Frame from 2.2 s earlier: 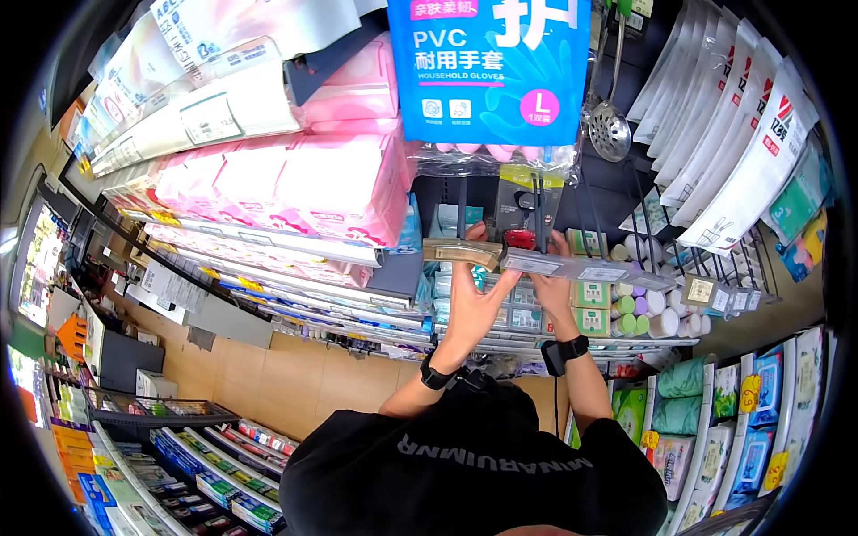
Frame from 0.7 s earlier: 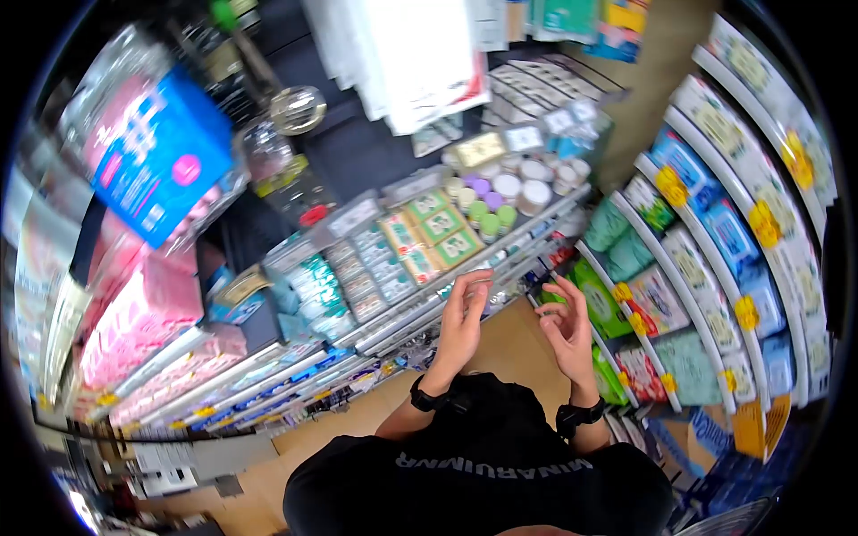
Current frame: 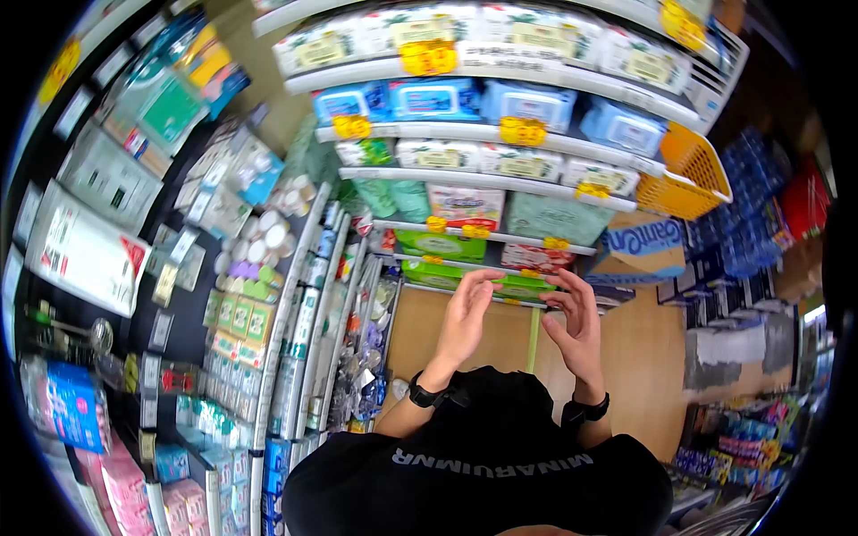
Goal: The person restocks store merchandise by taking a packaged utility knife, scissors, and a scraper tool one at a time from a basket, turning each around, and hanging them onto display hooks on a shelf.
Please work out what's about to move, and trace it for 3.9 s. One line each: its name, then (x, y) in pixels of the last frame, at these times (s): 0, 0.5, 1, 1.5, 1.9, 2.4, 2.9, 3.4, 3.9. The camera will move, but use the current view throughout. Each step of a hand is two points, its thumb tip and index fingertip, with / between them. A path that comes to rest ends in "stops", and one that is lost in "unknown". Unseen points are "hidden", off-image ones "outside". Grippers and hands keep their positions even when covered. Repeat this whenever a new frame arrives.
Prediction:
left hand: (487, 284)/(498, 274) (603, 284)/(609, 283) (683, 249)/(684, 248) (708, 216)/(710, 217) (720, 199)/(720, 200) (735, 149)/(731, 155) (705, 163)/(701, 170) (687, 177)/(681, 183) (681, 181)/(679, 183)
right hand: (544, 321)/(563, 271) (642, 330)/(663, 295) (708, 300)/(720, 279) (733, 245)/(738, 232) (736, 226)/(738, 215) (746, 202)/(743, 190) stops

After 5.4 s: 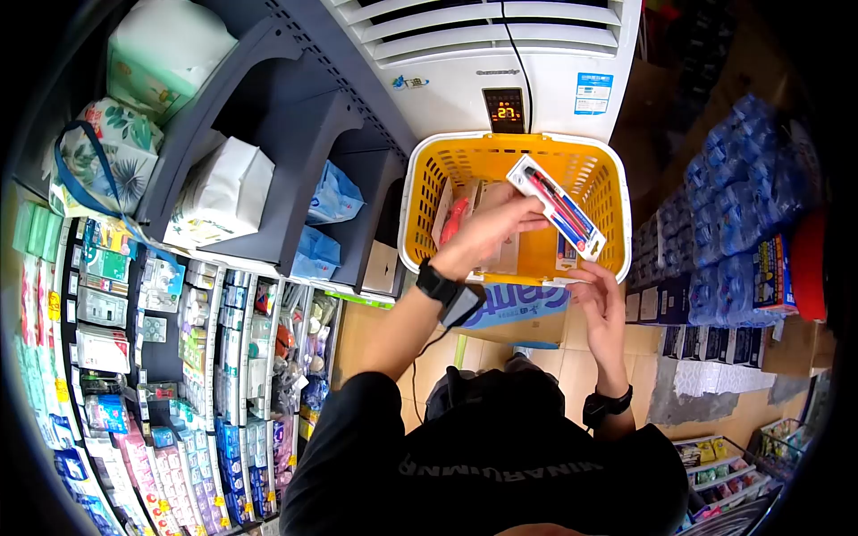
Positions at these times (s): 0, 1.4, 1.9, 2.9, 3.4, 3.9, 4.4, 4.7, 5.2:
red utility knife on blue-white card: (556, 206) (378, 451) (349, 456) (374, 454) (369, 449) (351, 453) (265, 427) (221, 418) (197, 406)
left hand: (543, 202)/(550, 194) (353, 451)/(370, 446) (330, 448)/(348, 447) (360, 447)/(393, 454) (366, 462)/(378, 446) (339, 460)/(348, 457) (265, 439)/(271, 434) (222, 429)/(226, 426) (188, 413)/(189, 409)
right hand: (581, 288)/(584, 266) (387, 467)/(395, 451) (356, 472)/(361, 457) (363, 471)/(374, 455) (374, 471)/(377, 457) (366, 471)/(365, 459) (278, 437)/(273, 424) (228, 421)/(223, 411) (199, 402)/(196, 398)

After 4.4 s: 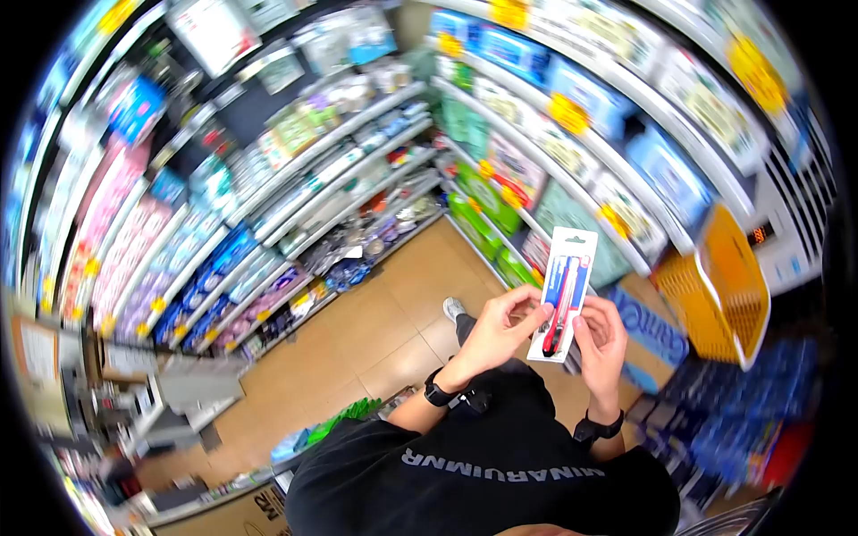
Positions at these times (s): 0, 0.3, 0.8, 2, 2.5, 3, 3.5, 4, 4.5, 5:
red utility knife on blue-white card: (563, 295) (437, 227) (340, 180) (267, 146) (258, 127) (258, 118) (254, 114) (253, 107) (249, 96) (250, 95)
left hand: (549, 311)/(551, 307) (422, 242)/(427, 243) (314, 175)/(317, 171) (244, 131)/(246, 130) (236, 107)/(240, 111) (238, 104)/(239, 104) (236, 101)/(236, 102) (230, 108)/(225, 108) (228, 127)/(225, 127) (220, 128)/(223, 129)
right hand: (577, 320)/(582, 299) (457, 240)/(454, 220) (355, 177)/(350, 167) (274, 143)/(274, 140) (264, 126)/(263, 124) (264, 119)/(264, 116) (259, 114)/(260, 112) (264, 111)/(264, 108) (249, 95)/(251, 93) (252, 92)/(255, 88)

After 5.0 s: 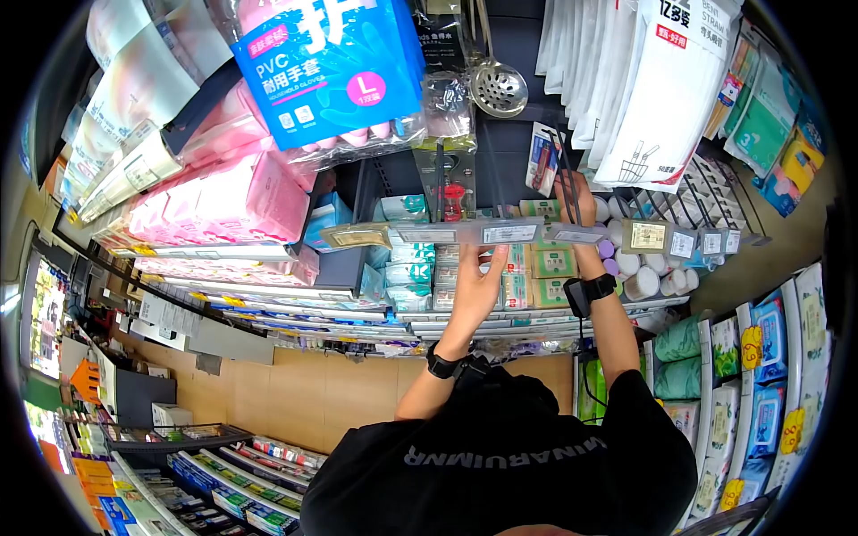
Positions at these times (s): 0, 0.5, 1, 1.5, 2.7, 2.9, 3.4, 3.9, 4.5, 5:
left hand: (504, 247)/(499, 236) (561, 273)/(564, 271) (660, 364)/(660, 368) (675, 504)/(669, 508) outside unknown
right hand: (560, 183)/(564, 175) (601, 287)/(603, 269) (672, 403)/(681, 390) outside outside unknown

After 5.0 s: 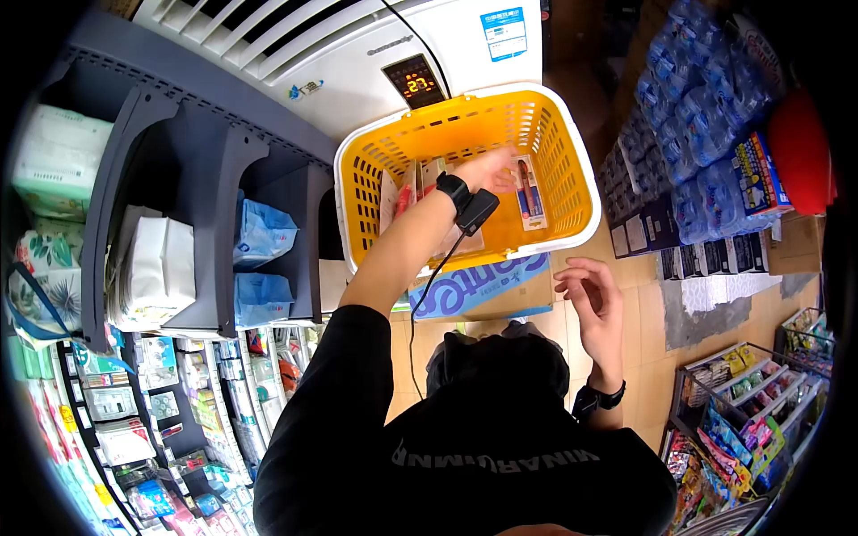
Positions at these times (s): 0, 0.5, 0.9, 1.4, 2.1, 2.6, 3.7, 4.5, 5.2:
red utility knife on blue-white card: (528, 193) (528, 191) (532, 192) (531, 192) (532, 172) (531, 157) (548, 290) (531, 297) (507, 295)
left hand: (518, 148)/(515, 164) (533, 165)/(533, 179) (530, 158)/(527, 179) (523, 165)/(521, 177) (524, 158)/(524, 162) (519, 152)/(526, 149) (510, 286)/(531, 286) (506, 307)/(541, 293) (511, 321)/(506, 312)
right hand: (572, 282)/(569, 264) (586, 262)/(582, 247) (588, 253)/(584, 238) (593, 249)/(588, 234) (589, 256)/(586, 241) (565, 254)/(562, 227) (577, 285)/(576, 255) (532, 317)/(551, 269) (542, 316)/(541, 290)

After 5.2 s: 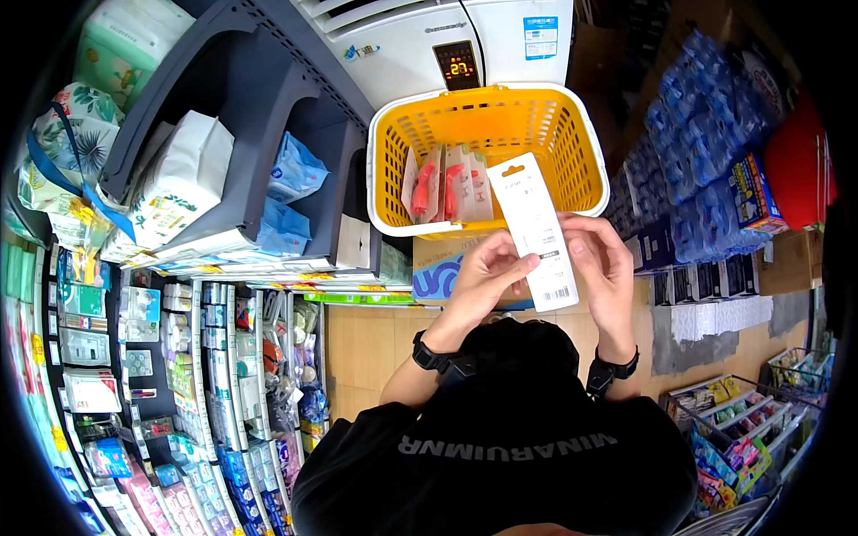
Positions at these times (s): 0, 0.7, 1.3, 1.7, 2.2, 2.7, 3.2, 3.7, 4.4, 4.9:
red utility knife on blue-white card: (534, 233) (541, 223) (538, 219) (536, 224) (520, 224) (524, 237) (398, 301) (245, 407) (216, 461) (182, 438)
left hand: (535, 260)/(530, 253) (511, 243)/(520, 240) (507, 237)/(514, 236) (514, 239)/(530, 229) (528, 252)/(529, 231) (500, 252)/(500, 250) (375, 323)/(379, 315) (243, 421)/(245, 415) (216, 472)/(218, 468) (174, 446)/(174, 444)
right hand: (568, 245)/(567, 223) (563, 257)/(572, 226) (560, 255)/(568, 224) (553, 256)/(557, 222) (535, 271)/(534, 232) (540, 261)/(529, 246) (419, 318)/(411, 303) (261, 412)/(253, 403) (222, 457)/(220, 452) (188, 431)/(187, 429)

